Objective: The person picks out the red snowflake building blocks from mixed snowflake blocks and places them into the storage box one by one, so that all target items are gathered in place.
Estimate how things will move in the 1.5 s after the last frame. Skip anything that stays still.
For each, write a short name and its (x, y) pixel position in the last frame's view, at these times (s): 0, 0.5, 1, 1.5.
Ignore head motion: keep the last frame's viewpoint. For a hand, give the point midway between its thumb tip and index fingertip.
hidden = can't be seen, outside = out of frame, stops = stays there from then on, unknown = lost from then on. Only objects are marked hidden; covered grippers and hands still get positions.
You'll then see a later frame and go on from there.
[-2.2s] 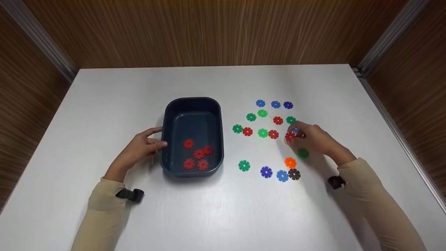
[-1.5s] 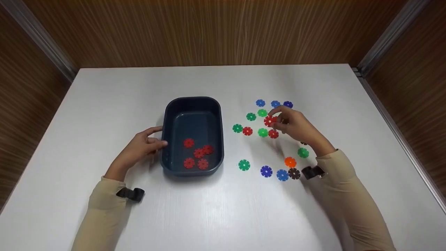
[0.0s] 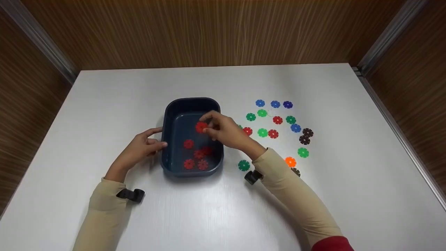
red snowflake block: (201, 128) (199, 135) (196, 143) (196, 143)
right hand: (206, 124) (201, 128) (212, 124) (244, 121)

